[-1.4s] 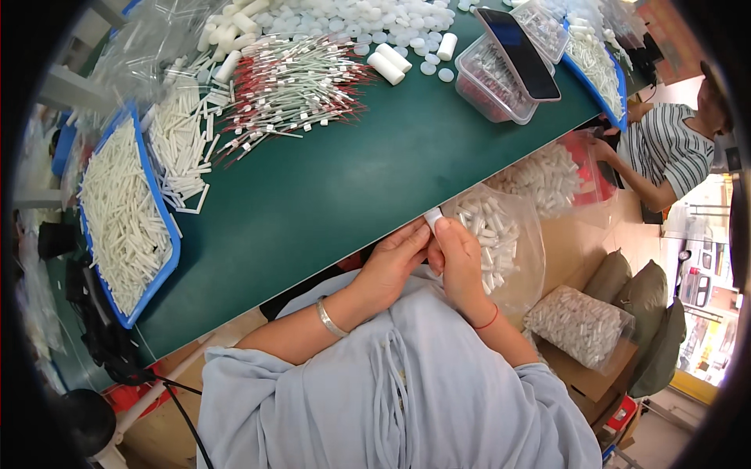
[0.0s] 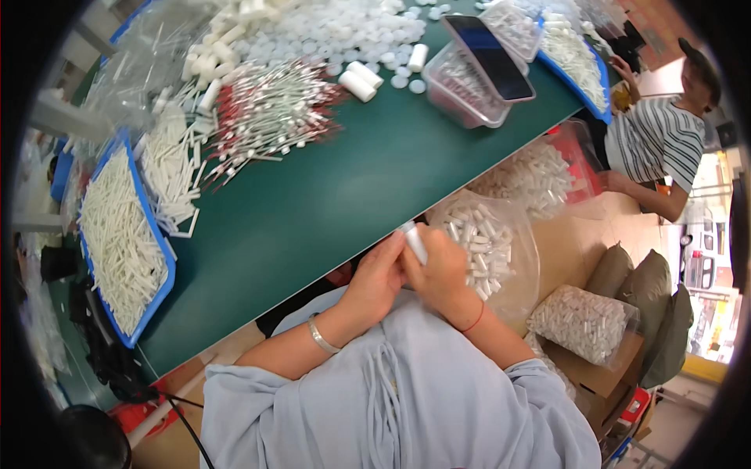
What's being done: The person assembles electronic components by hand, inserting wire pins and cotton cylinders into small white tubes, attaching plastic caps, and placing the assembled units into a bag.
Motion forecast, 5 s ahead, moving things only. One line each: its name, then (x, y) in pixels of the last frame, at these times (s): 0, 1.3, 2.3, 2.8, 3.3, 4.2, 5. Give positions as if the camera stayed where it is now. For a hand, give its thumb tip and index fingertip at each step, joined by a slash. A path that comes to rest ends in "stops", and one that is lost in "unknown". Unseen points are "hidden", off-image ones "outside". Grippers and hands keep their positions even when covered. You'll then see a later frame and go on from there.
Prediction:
white tube with cap: (415, 243) (435, 269) hidden hidden hidden hidden hidden
left hand: (396, 234)/(417, 229) (430, 247)/(444, 266) (395, 219)/(404, 207) (203, 83)/(204, 81) (255, 35)/(265, 40) (308, 35)/(305, 31) (260, 30)/(263, 25)
right hand: (404, 243)/(414, 231) (430, 292)/(442, 241) (293, 52)/(292, 55) (257, 61)/(258, 54) (279, 51)/(283, 46) (323, 4)/(326, 2) (289, 29)/(282, 29)

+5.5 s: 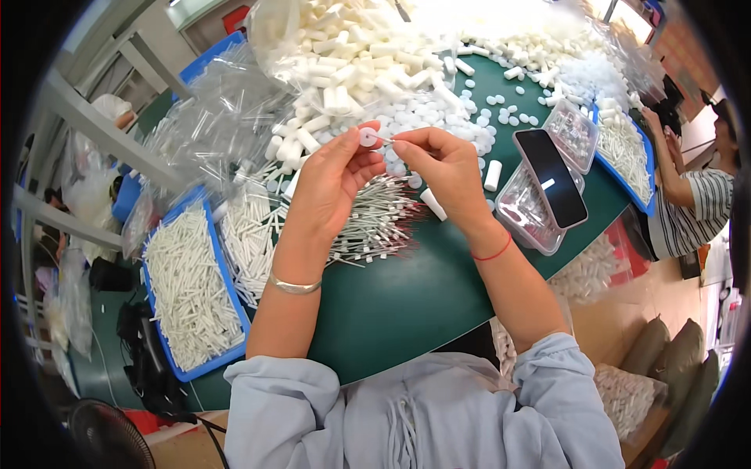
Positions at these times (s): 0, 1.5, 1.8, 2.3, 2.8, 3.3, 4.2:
round translucent plastic cap: (367, 137) (383, 154) hidden hidden hidden (397, 142) (390, 146)
wire pin with red lead: (385, 140) (386, 156) (389, 157) (387, 158) hidden hidden (367, 158)
thin white sleeve tube: hidden hidden hidden hidden hidden (343, 188) (343, 170)
left hand: (352, 130)/(373, 127) (372, 147)/(378, 150) (378, 151)/(382, 154) (385, 165)/(381, 159) (269, 217)/(260, 219) (338, 182)/(343, 174) (336, 173)/(340, 168)
right hand: (399, 146)/(395, 142) (395, 160)/(398, 153) (398, 160)/(400, 156) (389, 165)/(392, 168) (411, 124)/(408, 129) (379, 151)/(376, 150) (371, 154)/(368, 156)

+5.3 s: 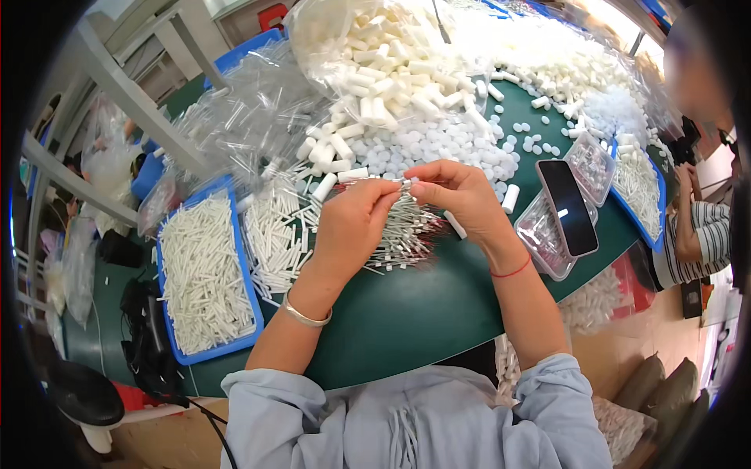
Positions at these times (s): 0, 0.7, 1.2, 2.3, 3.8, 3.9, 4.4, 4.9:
round translucent plastic cap: (414, 182) hidden hidden (417, 179) hidden hidden (428, 190) (427, 183)
wire pin with red lead: (404, 183) (403, 208) (403, 201) hidden hidden hidden hidden hidden
thin white sleeve tube: (397, 185) hidden hidden (391, 167) hidden hidden hidden hidden
white cotton cylinder: hidden hidden hidden (386, 192) (387, 218) (388, 217) (403, 186) (403, 170)
left hand: (394, 196)/(393, 188) (397, 212)/(395, 218) (401, 205)/(396, 209) (385, 173)/(390, 167) (387, 206)/(385, 189) (388, 205)/(386, 186) (333, 125)/(329, 122) (314, 128)/(314, 109)
right hand: (416, 188)/(409, 178) (409, 216)/(406, 199) (414, 210)/(408, 191) (410, 183)/(408, 172) (400, 221)/(396, 194) (399, 221)/(395, 195) (412, 197)/(416, 181) (409, 186)/(409, 167)

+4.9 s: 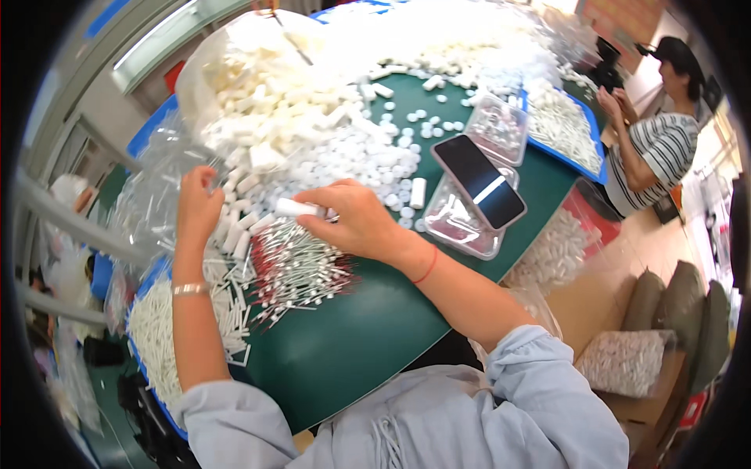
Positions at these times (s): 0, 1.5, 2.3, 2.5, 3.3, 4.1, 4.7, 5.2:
round translucent plastic cap: (323, 212) hidden (291, 225) (295, 222) (284, 232) (464, 321) (461, 344) (448, 333)
white cotton cylinder: (296, 209) (298, 236) hidden hidden (279, 254) (475, 332) (475, 354) (463, 344)
clear plastic tube: (215, 182) (289, 238) hidden hidden (279, 254) (475, 332) (475, 354) (463, 344)
left hand: (218, 191)/(213, 172) (280, 237)/(279, 236) (275, 214)/(293, 229) (276, 209)/(301, 224) (263, 219)/(283, 235) (443, 326)/(472, 306) (446, 345)/(461, 340) (441, 347)/(452, 334)
right hand: (306, 222)/(301, 203) (309, 251)/(300, 235) (291, 247)/(286, 226) (294, 233)/(284, 222) (285, 237)/(261, 227) (465, 345)/(463, 314) (467, 359)/(470, 347) (450, 346)/(458, 337)

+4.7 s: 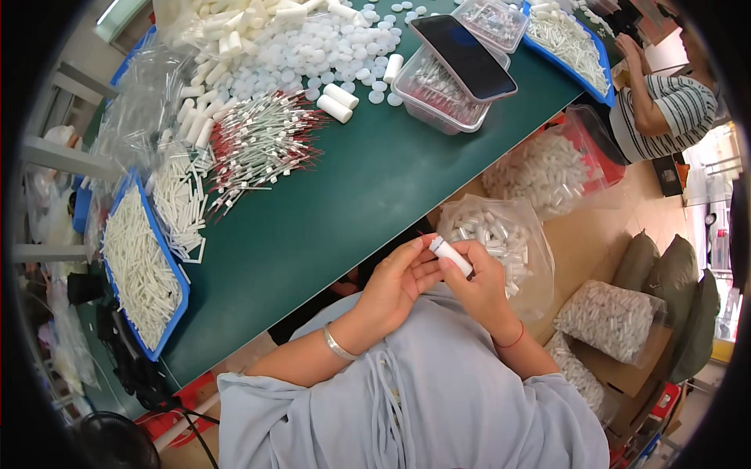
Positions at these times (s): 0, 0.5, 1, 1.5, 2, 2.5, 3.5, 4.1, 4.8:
round translucent plastic cap: (437, 244) (422, 228) (421, 233) (423, 233) (416, 237) (413, 232) (436, 257) hidden hidden
white cotton cylinder: (453, 258) (438, 243) (435, 248) (429, 246) (429, 252) (424, 247) (437, 278) hidden hidden
clear plastic tube: (453, 258) (438, 243) (435, 248) (429, 246) (429, 252) (424, 247) (437, 278) hidden hidden
left hand: (418, 242)/(437, 239) (412, 244)/(427, 231) (410, 235)/(423, 227) (415, 241)/(435, 238) (400, 251)/(422, 241) (410, 252)/(430, 237) (434, 258)/(452, 263) (369, 239)/(372, 214) (200, 161)/(197, 165)
right hand: (443, 263)/(448, 250) (423, 243)/(434, 235) (419, 245)/(429, 242) (433, 230)/(428, 257) (412, 251)/(424, 237) (414, 249)/(423, 233) (441, 296)/(439, 249) (497, 250)/(515, 214) (284, 149)/(288, 143)

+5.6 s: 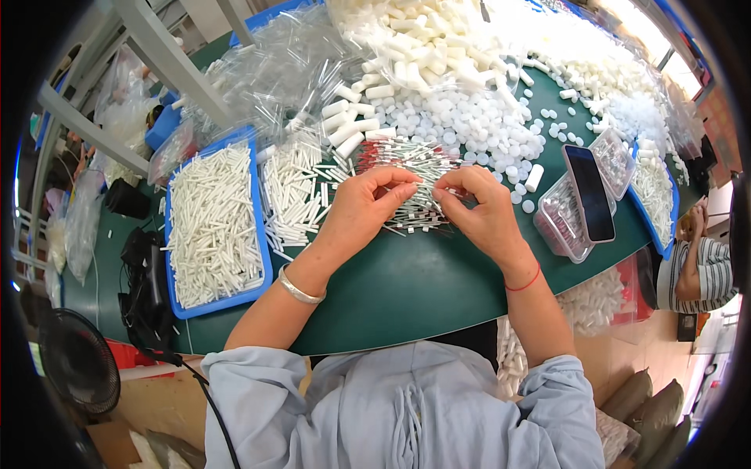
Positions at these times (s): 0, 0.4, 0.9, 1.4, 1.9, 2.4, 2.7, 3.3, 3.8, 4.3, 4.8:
wire pin with red lead: (432, 188) (425, 202) (459, 178) (495, 150) (468, 164) (461, 161) (461, 161) (461, 168) (459, 171) (461, 175) (494, 159)
thin white sleeve tube: (417, 185) (418, 202) (480, 190) (524, 152) (498, 174) (496, 174) (494, 174) (491, 173) (486, 174) (484, 176) (514, 163)
round translucent plastic cap: hidden hidden hidden (446, 102) (450, 171) (438, 154) (437, 152) (451, 169) (450, 170) (456, 174) (484, 157)
left hand: (411, 190)/(414, 183) (411, 208)/(411, 200) (440, 137)/(438, 128) (446, 114)/(446, 108) (440, 159)/(453, 158) (429, 153)/(437, 142) (429, 153)/(436, 139) (444, 167)/(449, 157) (444, 166)/(449, 161) (454, 181)/(455, 165) (363, 103)/(361, 92)
right hand: (440, 194)/(444, 189) (432, 212)/(427, 195) (457, 187)/(459, 177) (506, 153)/(504, 145) (474, 173)/(479, 162) (471, 175)/(477, 164) (469, 174)/(476, 163) (468, 176)/(472, 164) (465, 177)/(466, 168) (466, 178)/(463, 171) (494, 158)/(491, 157)

